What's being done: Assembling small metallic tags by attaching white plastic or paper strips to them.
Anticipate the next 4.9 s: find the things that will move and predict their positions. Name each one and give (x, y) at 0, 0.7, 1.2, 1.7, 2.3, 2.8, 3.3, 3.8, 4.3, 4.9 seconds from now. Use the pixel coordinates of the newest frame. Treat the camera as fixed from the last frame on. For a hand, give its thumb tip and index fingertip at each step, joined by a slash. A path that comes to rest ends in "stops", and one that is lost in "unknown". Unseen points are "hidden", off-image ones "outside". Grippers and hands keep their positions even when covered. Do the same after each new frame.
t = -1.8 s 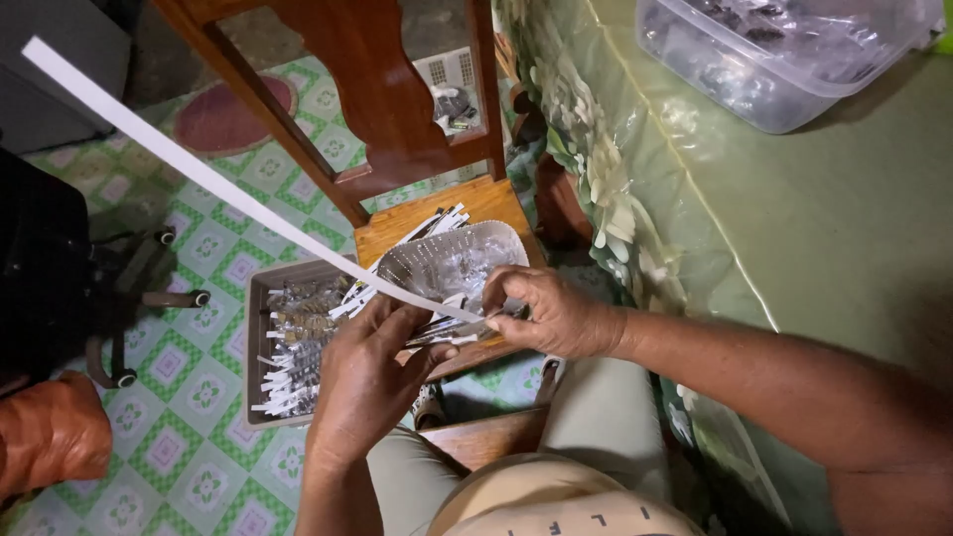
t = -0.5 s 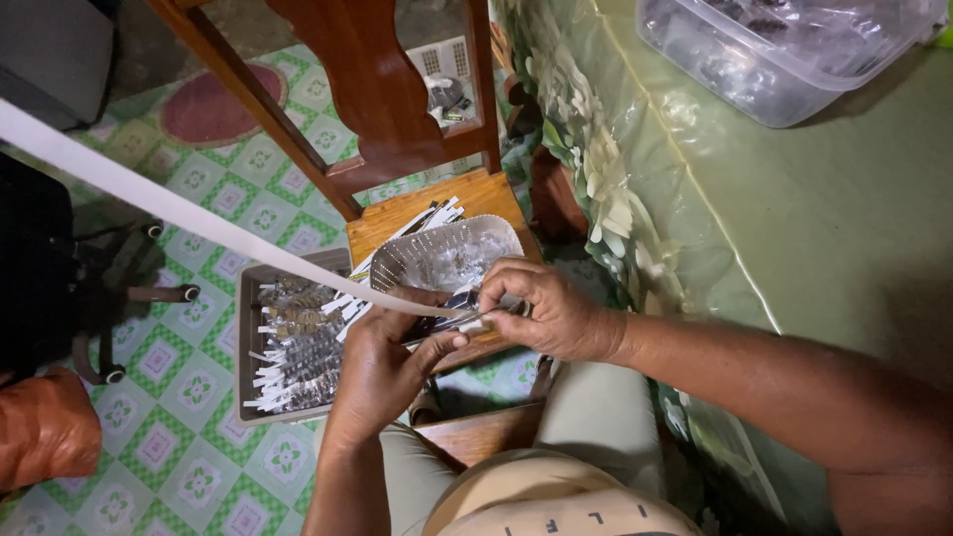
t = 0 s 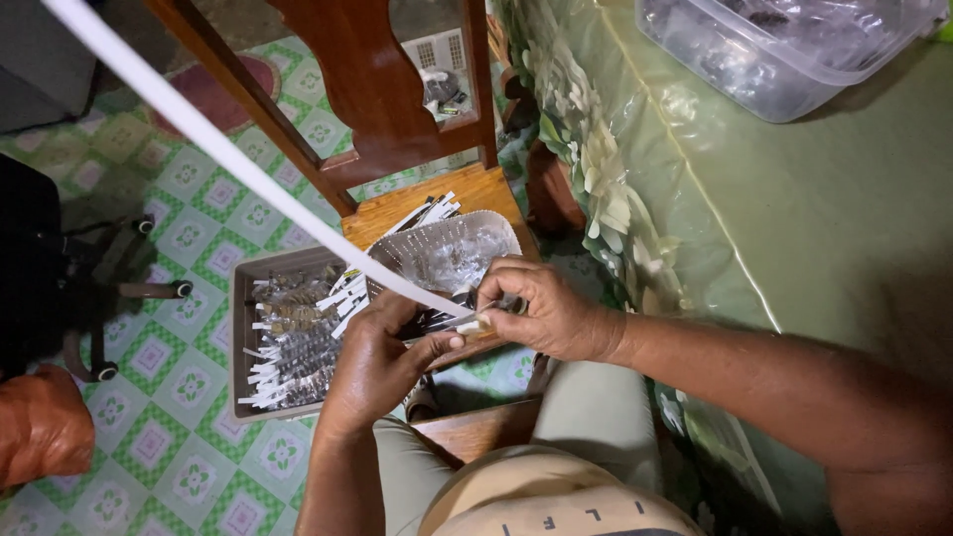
long white paper strip: (246, 173) (238, 201) (275, 174) (257, 182) (260, 174) (390, 208) (380, 178) (421, 140) (479, 125) (473, 133)
small dark stapler: (442, 319) (439, 320) (438, 315) (446, 320) (441, 311) (436, 307) (361, 318) (362, 326) (388, 343) (395, 341)
left hand: (461, 340)/(443, 307) (459, 336)/(444, 308) (460, 324)/(444, 306) (477, 327)/(455, 306) (466, 319)/(446, 309) (456, 326)/(438, 299) (379, 322)/(362, 310) (372, 330)/(364, 334) (404, 343)/(389, 353) (407, 345)/(392, 351)
right hand: (476, 311)/(485, 311) (477, 312)/(482, 313) (485, 309)/(479, 294) (472, 327)/(469, 297) (483, 320)/(471, 274) (495, 292)/(482, 263) (495, 281)/(491, 258) (509, 265)/(508, 247) (524, 240)/(528, 221) (535, 244)/(534, 222)

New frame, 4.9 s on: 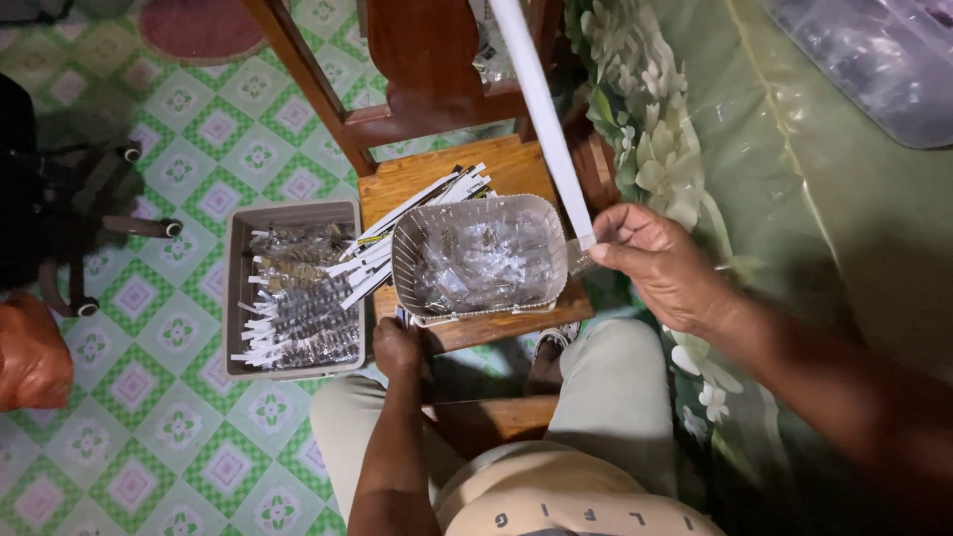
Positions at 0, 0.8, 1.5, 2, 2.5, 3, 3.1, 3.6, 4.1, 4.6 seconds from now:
long white paper strip: (542, 112) (563, 97) (551, 87) (561, 92) (548, 87) (497, 64) (503, 60) (464, 75) (449, 86) (433, 86)
small clear packet of metal pieces: hidden hidden hidden hidden (487, 252) (516, 297) (519, 300) (571, 284) (559, 288) (560, 294)
left hand: (414, 322)/(398, 327) (486, 226)/(481, 224) (501, 229)/(499, 234) (479, 225)/(480, 229) (483, 240)/(483, 236) (493, 298)/(498, 287) (495, 301)/(502, 294) (560, 278)/(558, 272) (554, 275)/(532, 253) (557, 274)/(539, 274)
right hand: (595, 250)/(596, 224) (597, 232)/(599, 211) (595, 225)/(601, 202) (600, 223)/(605, 200) (594, 226)/(597, 198) (582, 244)/(582, 212) (578, 245)/(581, 215) (568, 258)/(560, 233) (571, 264)/(554, 241) (584, 267)/(558, 250)

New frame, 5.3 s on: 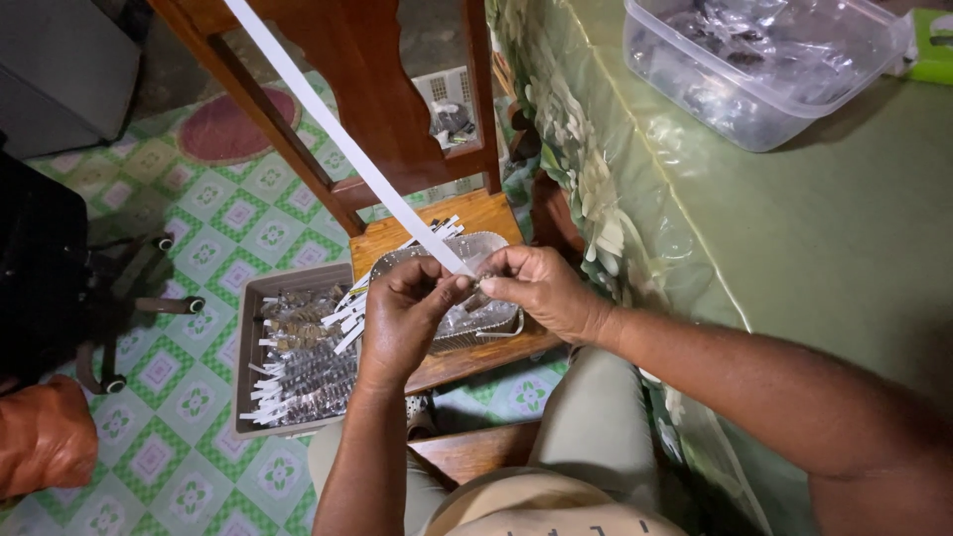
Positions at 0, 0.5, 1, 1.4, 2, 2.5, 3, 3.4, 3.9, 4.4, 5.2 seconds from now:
long white paper strip: (343, 140) (335, 134) (318, 140) (323, 138) (311, 149) (342, 180) (350, 170) (385, 155) (392, 156) (425, 171) (310, 199)
small clear packet of metal pieces: (476, 296) (474, 303) (471, 312) (472, 317) (473, 298) (473, 299) (476, 311) (473, 316) (476, 320) (481, 320) (469, 317)
left hand: (476, 278)/(463, 283) (480, 284)/(464, 286) (474, 290)/(455, 294) (467, 296)/(447, 303) (415, 286)/(398, 282) (447, 295)/(448, 277) (477, 309)/(471, 308) (473, 311)/(468, 314) (481, 313)/(474, 314) (479, 321)/(472, 322) (464, 319)/(458, 321)
right hand: (472, 289)/(469, 275) (479, 288)/(477, 280) (472, 299)/(471, 289) (473, 291)/(469, 271) (482, 276)/(483, 270) (482, 277)/(488, 272) (478, 281)/(483, 283) (474, 304)/(473, 294) (477, 310)/(476, 302) (488, 307)/(478, 309) (477, 303)/(468, 284)

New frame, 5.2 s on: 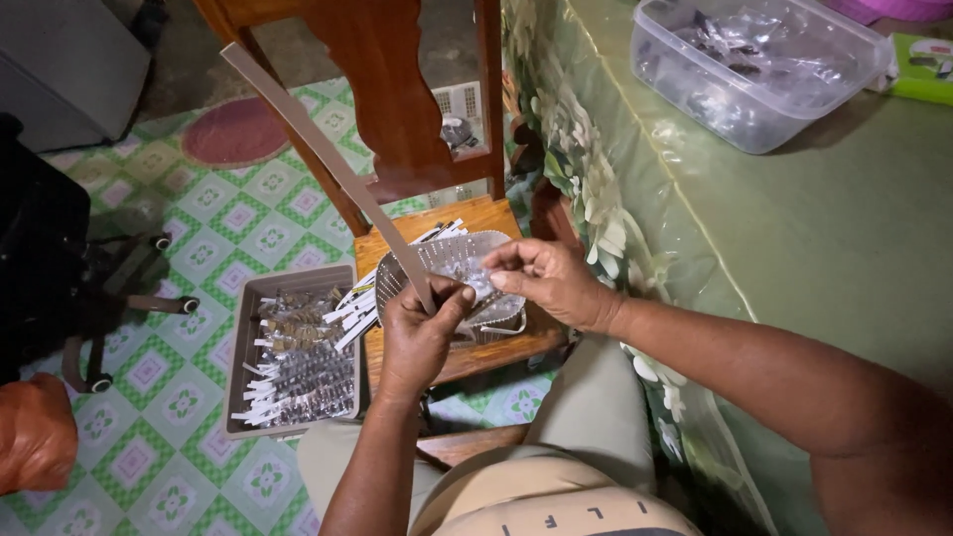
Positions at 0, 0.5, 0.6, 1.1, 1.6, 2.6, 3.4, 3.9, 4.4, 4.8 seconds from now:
long white paper strip: (340, 170) (523, 191) (516, 201) (508, 187) (307, 189) (294, 200) (293, 280) (336, 199) (389, 183) (325, 182)
left hand: (480, 294)/(474, 295) (481, 300)/(481, 298) (480, 300)/(483, 295) (469, 307)/(465, 308) (441, 280)/(452, 281) (482, 257)/(479, 258) (100, 405)/(68, 397) (474, 298)/(472, 297) (469, 279)/(460, 276) (473, 280)/(466, 285)
right hand: (492, 280)/(483, 263) (501, 289)/(493, 288) (501, 286)/(494, 288) (502, 289)/(493, 291) (504, 266)/(498, 262) (480, 318)/(479, 278) (488, 301)/(484, 294) (500, 291)/(497, 275) (496, 293)/(491, 274) (505, 297)/(491, 277)

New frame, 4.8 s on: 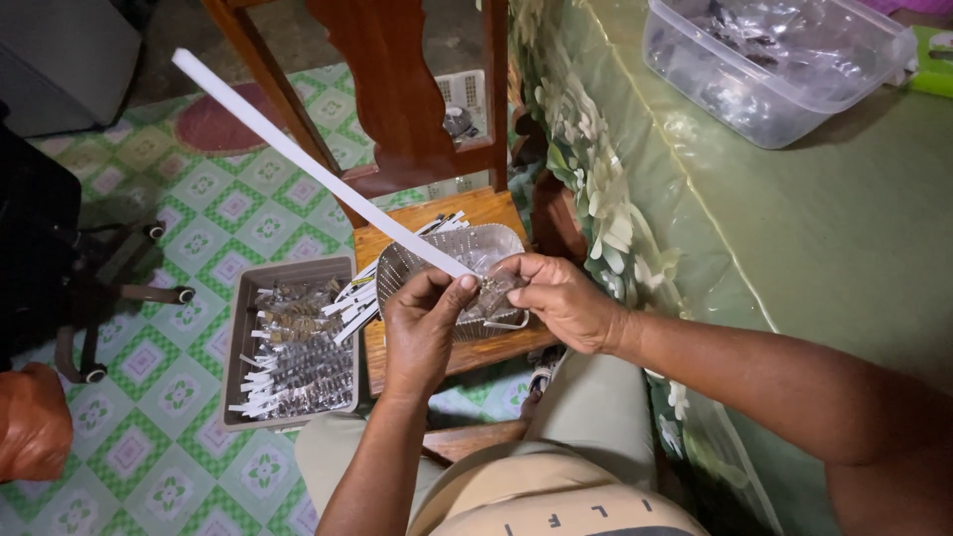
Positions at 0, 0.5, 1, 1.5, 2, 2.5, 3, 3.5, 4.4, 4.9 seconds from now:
long white paper strip: (320, 174) (330, 157) (321, 157) (334, 159) (354, 160) (337, 169) (315, 156) (334, 150) (414, 162) (392, 142)
small clear packet of metal pieces: (493, 293) (493, 300) (493, 302) (496, 305) (496, 306) (496, 304) (500, 301) (504, 299) (523, 277) (505, 284)
left hand: (473, 278)/(466, 282) (482, 281)/(476, 286) (484, 288)/(477, 293) (492, 289)/(480, 301) (490, 292)/(481, 296) (491, 291)/(479, 299) (490, 288)/(484, 293) (492, 288)/(484, 293) (388, 344)/(373, 346) (394, 351)/(385, 360)

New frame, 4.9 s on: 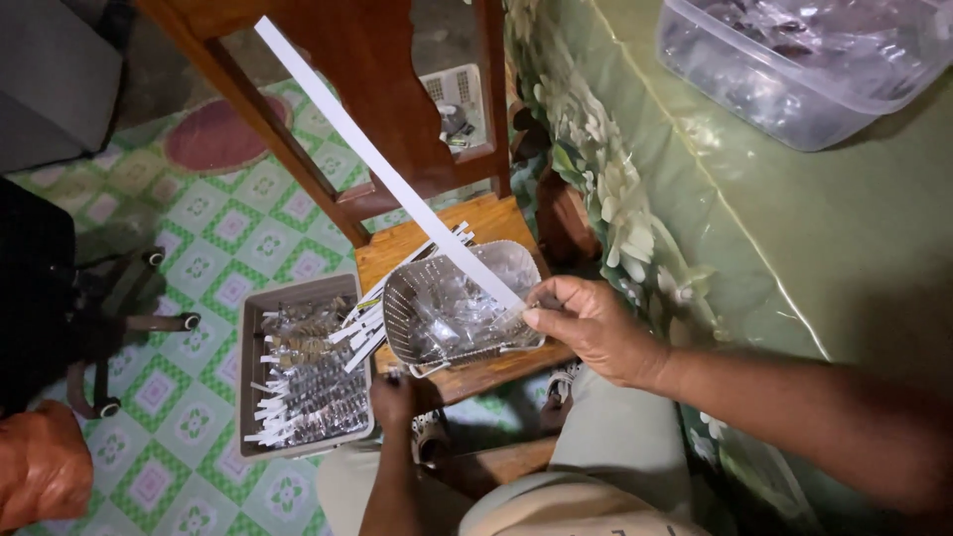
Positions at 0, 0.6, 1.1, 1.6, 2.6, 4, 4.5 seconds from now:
long white paper strip: (387, 174) (350, 188) (241, 277) (239, 283) (200, 392) (200, 375) (203, 364)
small dark stapler: (393, 380) (411, 353) (462, 370) (465, 369) (475, 370) (480, 374) (486, 385)
small clear packet of metal pieces: (521, 319) (518, 328) (516, 348) (508, 352) (522, 366) (527, 365) (529, 374)
left hand: (406, 372)/(398, 381) (431, 367)/(414, 327) (482, 376)/(458, 337) (492, 380)/(464, 335) (496, 391)/(485, 366) (502, 396)/(477, 374) (506, 400)/(491, 383)
right hand: (527, 313)/(522, 300) (520, 324)/(517, 316) (521, 344)/(513, 342) (520, 348)/(515, 342) (521, 366)/(524, 338) (513, 391)/(500, 312) (511, 394)/(500, 354)

